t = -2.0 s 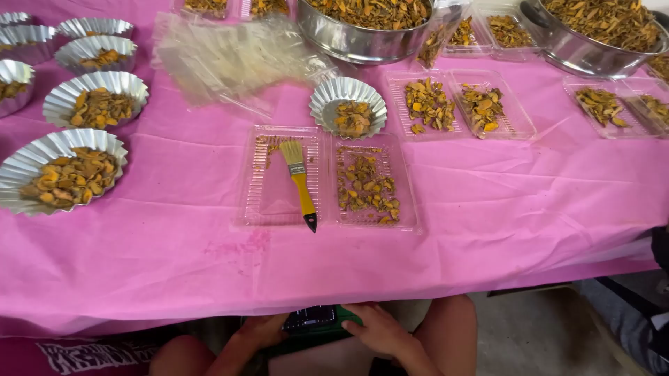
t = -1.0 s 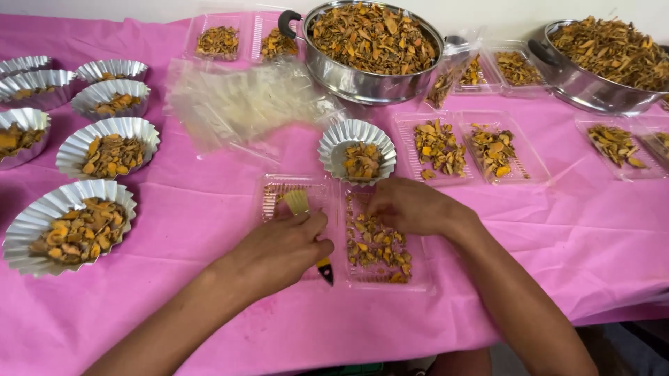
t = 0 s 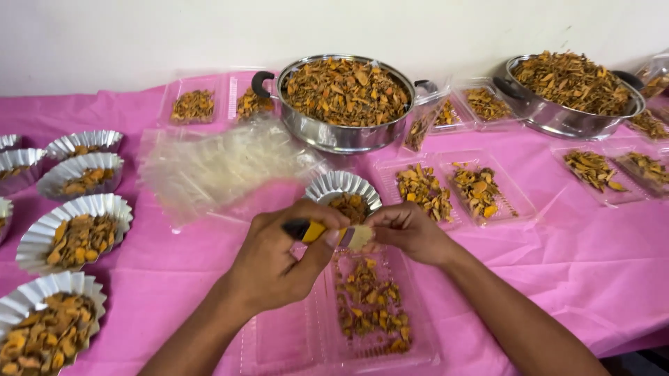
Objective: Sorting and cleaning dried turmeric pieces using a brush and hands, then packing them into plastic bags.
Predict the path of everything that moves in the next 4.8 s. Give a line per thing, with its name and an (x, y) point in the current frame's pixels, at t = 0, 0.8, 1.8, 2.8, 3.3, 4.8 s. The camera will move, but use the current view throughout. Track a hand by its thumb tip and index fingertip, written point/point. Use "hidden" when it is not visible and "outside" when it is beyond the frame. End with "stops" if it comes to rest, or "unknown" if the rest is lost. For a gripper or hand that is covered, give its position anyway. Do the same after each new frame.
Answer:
yellow-handled paintbrush with black tip: (328, 234) (329, 243) (310, 225) (330, 257) (322, 256) (314, 239)
left hand: (333, 233)/(340, 229) (335, 238)/(335, 235) (316, 214)/(313, 222) (337, 251)/(328, 255) (328, 247)/(319, 249) (317, 230)/(311, 236)
right hand: (368, 235)/(359, 236) (376, 212)/(369, 215) (367, 246)/(381, 252) (379, 287)/(389, 288) (374, 235)/(366, 239) (364, 211)/(363, 200)

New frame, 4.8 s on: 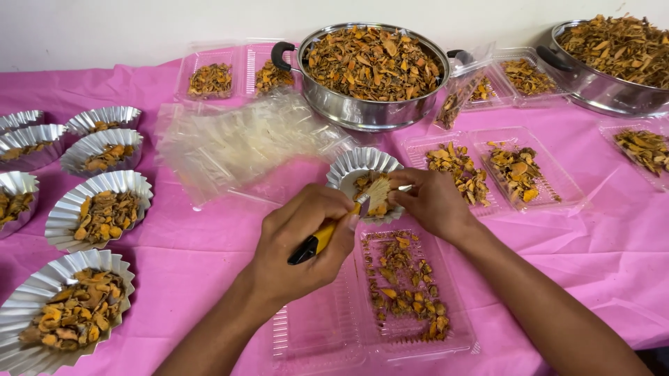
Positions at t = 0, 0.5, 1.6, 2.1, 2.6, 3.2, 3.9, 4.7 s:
yellow-handled paintbrush with black tip: (339, 223) (351, 239) (354, 254) (329, 248) (308, 244) (310, 249) (336, 230) (349, 239)
left hand: (350, 216)/(344, 223) (363, 233)/(360, 234) (357, 245)/(351, 256) (338, 234)/(327, 249) (320, 227)/(314, 240) (316, 236)/(312, 243) (347, 221)/(342, 230) (360, 234)/(360, 232)
right hand: (391, 195)/(389, 183) (380, 282)/(389, 279) (392, 232)/(388, 234) (381, 227)/(376, 229) (380, 200)/(376, 202) (354, 247)/(348, 251) (396, 201)/(389, 203) (397, 268)/(419, 271)

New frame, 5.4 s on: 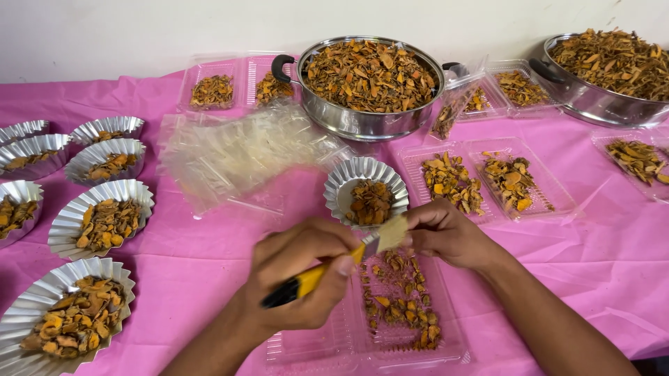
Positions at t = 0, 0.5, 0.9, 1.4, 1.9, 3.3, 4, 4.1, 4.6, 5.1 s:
yellow-handled paintbrush with black tip: (338, 263) (318, 237) (315, 232) (331, 248) (341, 252) (341, 249) (345, 259) (345, 256) (331, 240) (339, 257)
left hand: (345, 259)/(345, 259) (327, 221)/(323, 234) (326, 215)/(326, 229) (342, 234)/(339, 250) (347, 245)/(343, 253) (350, 240)/(350, 242) (355, 252)/(351, 256) (348, 246)/(347, 255) (344, 228)/(340, 241) (348, 248)/(346, 251)
right hand: (399, 242)/(395, 245) (384, 222)/(389, 224) (393, 241)/(399, 251) (396, 264)/(400, 266) (392, 233)/(390, 231) (381, 296)/(390, 304) (393, 220)/(382, 217) (394, 220)/(382, 220) (394, 235)/(397, 241) (395, 322)/(392, 310)

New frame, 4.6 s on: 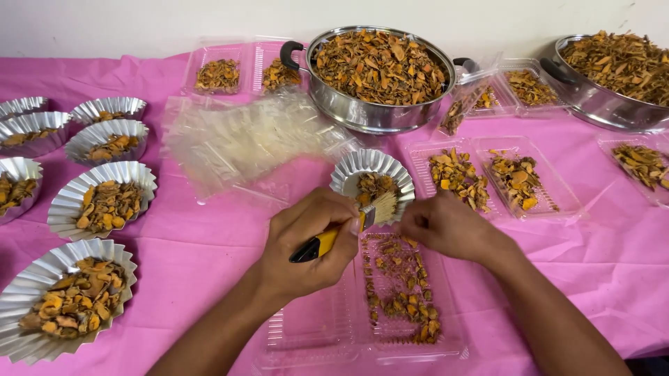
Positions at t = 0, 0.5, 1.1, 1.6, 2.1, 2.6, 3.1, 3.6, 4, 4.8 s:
yellow-handled paintbrush with black tip: (344, 230) (352, 247) (347, 247) (353, 247) (365, 243) (357, 247) (362, 238) (356, 240) stops
left hand: (358, 217)/(353, 231) (361, 238)/(359, 241) (357, 237)/(353, 242) (366, 238)/(360, 245) (365, 238)/(360, 247) (369, 242)/(365, 244) (372, 237)/(371, 239) (367, 234)/(364, 233) (368, 236)/(363, 238) (369, 237)/(361, 240)
right hand: (400, 228)/(403, 235) (397, 315)/(395, 303) (395, 262)/(396, 261) (404, 220)/(404, 218) (404, 218)/(400, 216) (407, 208)/(404, 205) (403, 198)/(397, 190) (408, 253)/(417, 256) (421, 327)/(417, 298) (409, 315)/(406, 311)

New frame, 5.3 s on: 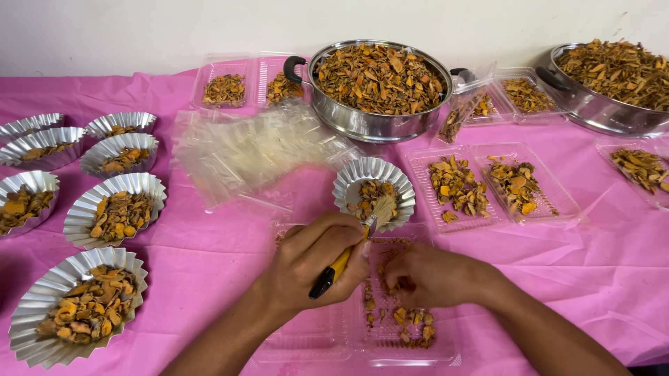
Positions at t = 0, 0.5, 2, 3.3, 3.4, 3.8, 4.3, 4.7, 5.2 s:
yellow-handled paintbrush with black tip: (352, 249) (362, 262) (350, 239) (356, 249) (354, 249) (356, 263) (358, 254) (350, 248) (369, 250)
left hand: (363, 240)/(359, 241) (373, 255)/(366, 260) (360, 235)/(359, 235) (366, 242)/(361, 247) (365, 243)/(360, 247) (368, 256)/(361, 259) (366, 247)/(360, 254) (359, 244)/(356, 248) (381, 250)/(373, 254)
right hand: (407, 295)/(400, 299) (404, 240)/(396, 232) (406, 227)/(414, 242) (402, 313)/(403, 313) (403, 301)/(396, 307) (402, 230)/(398, 223) (408, 226)/(406, 220) (397, 204)/(393, 198) (425, 261)/(414, 256)

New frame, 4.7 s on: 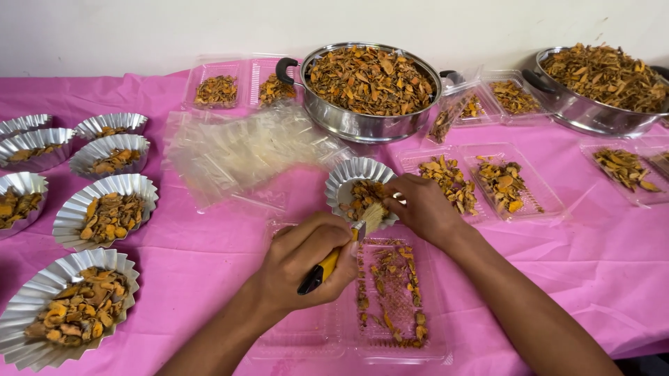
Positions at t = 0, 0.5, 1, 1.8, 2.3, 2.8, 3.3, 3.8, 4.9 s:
yellow-handled paintbrush with black tip: (342, 248) (361, 249) (368, 266) (369, 268) (369, 268) (364, 262) (351, 247) (359, 244) (354, 251)
left hand: (350, 243)/(347, 247) (373, 249)/(365, 253) (364, 275)/(373, 263) (353, 276)/(371, 259) (356, 275)/(368, 264) (373, 256)/(369, 258) (363, 243)/(360, 246) (366, 243)/(363, 244) (365, 249)/(363, 251)
right hand: (389, 204)/(385, 198) (417, 260)/(407, 255) (406, 268)/(382, 254) (426, 318)/(401, 289) (429, 300)/(429, 305) (410, 282)/(408, 286) (400, 231)/(396, 227) (402, 231)/(396, 225) (405, 225)/(405, 219)

